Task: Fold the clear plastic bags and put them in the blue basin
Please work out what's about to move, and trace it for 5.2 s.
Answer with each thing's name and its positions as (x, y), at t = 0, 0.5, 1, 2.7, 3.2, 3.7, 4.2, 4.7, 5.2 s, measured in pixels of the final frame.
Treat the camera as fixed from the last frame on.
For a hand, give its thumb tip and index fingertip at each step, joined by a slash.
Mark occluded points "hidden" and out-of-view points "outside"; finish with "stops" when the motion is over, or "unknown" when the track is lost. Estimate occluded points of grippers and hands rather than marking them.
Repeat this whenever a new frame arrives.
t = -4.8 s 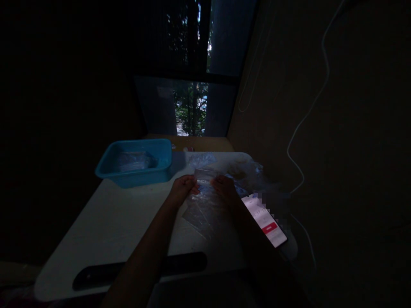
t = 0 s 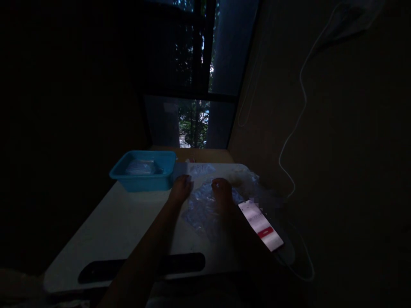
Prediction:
clear plastic bag: (202, 169) (202, 169) (202, 170) (202, 180) (203, 186) (198, 185) (199, 190) stops
left hand: (191, 182)/(192, 177) (196, 176)/(197, 180) (190, 178)/(188, 179) (188, 178)/(192, 171) (193, 189)/(198, 177) (192, 176)/(190, 177) (195, 178)/(192, 179) (198, 182)/(194, 184) (198, 180)/(192, 186)
right hand: (214, 184)/(211, 184) (213, 182)/(210, 181) (207, 182)/(206, 176) unknown

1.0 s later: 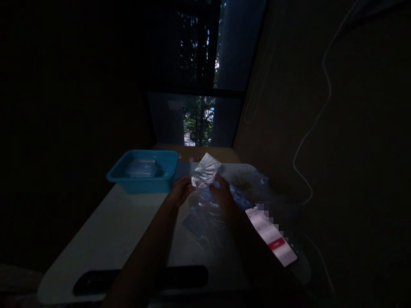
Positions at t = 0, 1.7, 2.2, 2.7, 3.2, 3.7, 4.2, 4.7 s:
clear plastic bag: (205, 171) (206, 182) (207, 189) (202, 187) (202, 193) stops
left hand: (192, 180)/(190, 181) (191, 180)/(195, 173) (196, 192)/(201, 179) (195, 178)/(193, 178) (198, 180)/(195, 181) (202, 184)/(197, 186) (201, 182)/(195, 189) (203, 184)/(196, 189)

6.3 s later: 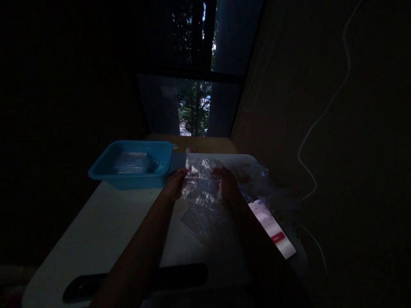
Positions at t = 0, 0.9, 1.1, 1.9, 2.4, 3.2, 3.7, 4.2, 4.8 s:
left hand: (189, 171)/(188, 171) (194, 174)/(194, 175) (193, 172)/(193, 174) (193, 173)/(195, 173) (191, 176)/(194, 171) (191, 176)/(190, 175) (190, 177)/(190, 174) (197, 177)/(197, 175) (198, 178)/(200, 176)
right hand: (218, 171)/(213, 172) (212, 174)/(212, 180) (212, 173)/(213, 182) (215, 172)/(213, 175) (216, 174)/(214, 172) (217, 175)/(215, 171) (216, 173)/(214, 172) (215, 173)/(216, 176) (213, 176)/(214, 167)

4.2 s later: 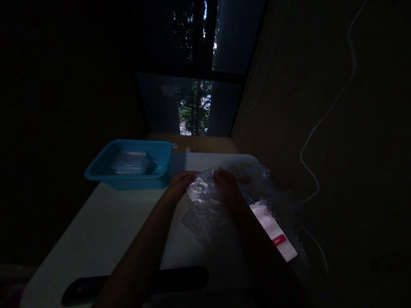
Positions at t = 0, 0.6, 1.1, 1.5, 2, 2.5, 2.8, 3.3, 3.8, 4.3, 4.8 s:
right hand: (216, 173)/(216, 177) (213, 177)/(214, 167) (211, 178)/(213, 167) (210, 177)/(208, 172) (208, 179)/(210, 183) (210, 177)/(210, 181) (210, 177)/(212, 183) (211, 177)/(213, 185) (211, 178)/(215, 185) (214, 180)/(207, 178) (216, 181)/(209, 179)

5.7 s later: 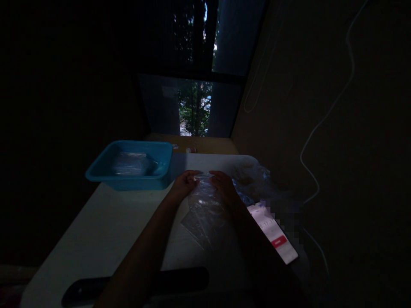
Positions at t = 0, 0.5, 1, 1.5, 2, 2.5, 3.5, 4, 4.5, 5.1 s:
left hand: (200, 182)/(198, 175) (198, 178)/(197, 182) (201, 183)/(201, 185) (200, 182)/(199, 184) (197, 179)/(196, 180) (196, 178)/(195, 179) (198, 181)/(198, 181) (194, 176)/(194, 178) stops
right hand: (209, 179)/(208, 174) (208, 181)/(207, 177) (206, 183)/(204, 185) (206, 183)/(206, 187) (211, 179)/(211, 185) (212, 176)/(212, 183) (209, 180)/(208, 184) (210, 178)/(210, 182) (210, 178)/(210, 183) (210, 177)/(214, 185)

